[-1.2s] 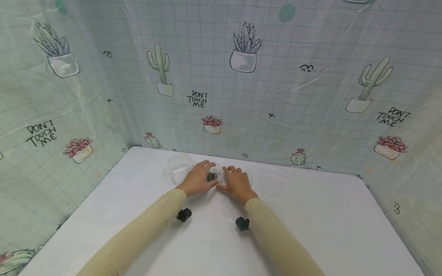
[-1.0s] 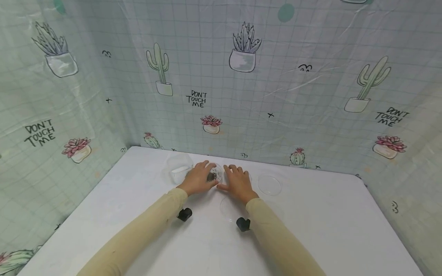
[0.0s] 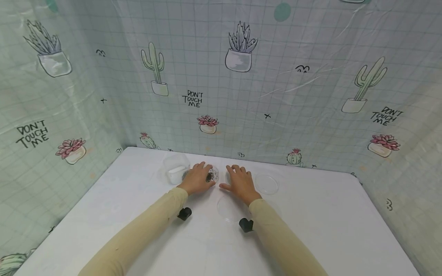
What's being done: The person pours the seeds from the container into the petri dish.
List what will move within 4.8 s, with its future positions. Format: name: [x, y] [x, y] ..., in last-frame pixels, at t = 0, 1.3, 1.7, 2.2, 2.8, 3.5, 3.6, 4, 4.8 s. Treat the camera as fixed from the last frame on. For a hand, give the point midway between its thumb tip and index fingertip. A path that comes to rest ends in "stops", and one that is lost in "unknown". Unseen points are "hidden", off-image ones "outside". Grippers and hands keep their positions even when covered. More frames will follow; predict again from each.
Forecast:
left hand: [212, 175] [212, 172] [206, 169] [196, 167] [185, 165] [176, 164] [175, 164] [172, 166] [173, 162]
right hand: [222, 176] [228, 175] [233, 176] [237, 177] [238, 180] stops

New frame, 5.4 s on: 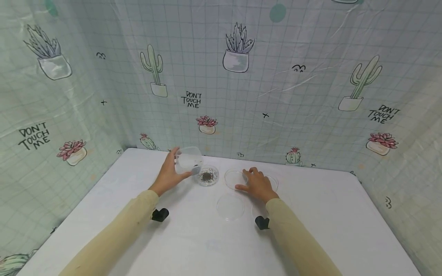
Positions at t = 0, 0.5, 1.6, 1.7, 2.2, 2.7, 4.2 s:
clear plastic seed container: [189, 161] [200, 159] [210, 160] [211, 160] [215, 161] [218, 162] [224, 164]
left hand: [183, 160] [195, 159] [205, 159] [205, 159] [211, 159] [215, 160] [222, 162]

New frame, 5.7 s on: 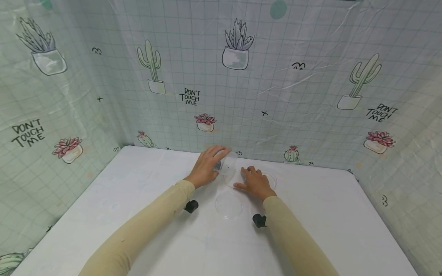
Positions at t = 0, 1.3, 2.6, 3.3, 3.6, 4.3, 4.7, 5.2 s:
clear plastic seed container: [226, 164] [229, 165] [231, 166] [232, 166] stops
left hand: [223, 161] [225, 162] [229, 162] [229, 163] [230, 163] [232, 163] stops

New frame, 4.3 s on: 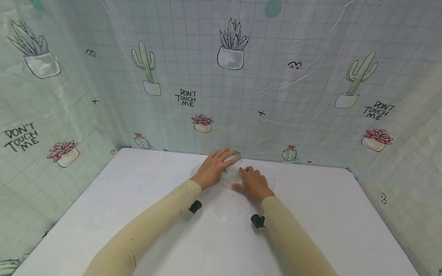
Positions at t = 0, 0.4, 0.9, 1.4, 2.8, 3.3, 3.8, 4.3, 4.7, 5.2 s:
clear plastic seed container: [231, 168] [231, 168] [232, 168] [232, 168] [230, 165] [227, 163] [222, 162] [219, 160] [214, 158] [207, 158]
left hand: [229, 163] [232, 164] [232, 165] [232, 164] [229, 159] [224, 158] [218, 158] [214, 157] [208, 156] [202, 157]

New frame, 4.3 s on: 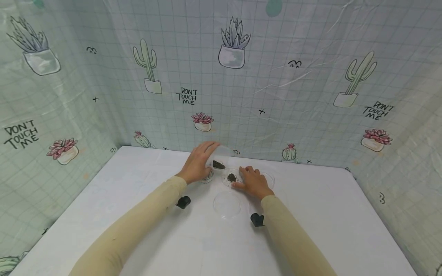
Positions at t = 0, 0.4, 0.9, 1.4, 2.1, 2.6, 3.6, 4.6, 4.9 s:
clear plastic seed container: [219, 159] [214, 157] [207, 157] [201, 157] [196, 156] [192, 156] [182, 159] [177, 164] [176, 164]
left hand: [214, 155] [209, 154] [202, 156] [197, 156] [191, 155] [187, 155] [178, 158] [172, 162] [171, 163]

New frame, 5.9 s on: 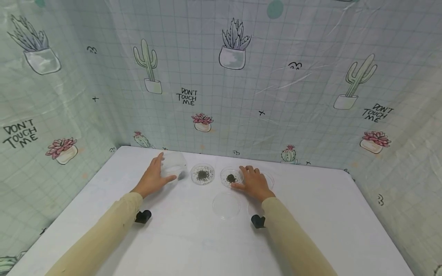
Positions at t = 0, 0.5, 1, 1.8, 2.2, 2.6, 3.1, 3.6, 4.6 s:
left hand: [167, 164] [164, 165] [167, 164] [175, 162] [181, 163] [185, 164] unknown
right hand: [234, 177] [236, 173] [236, 177] [234, 179] [233, 180] [231, 181] [230, 183] [228, 185] [226, 187]

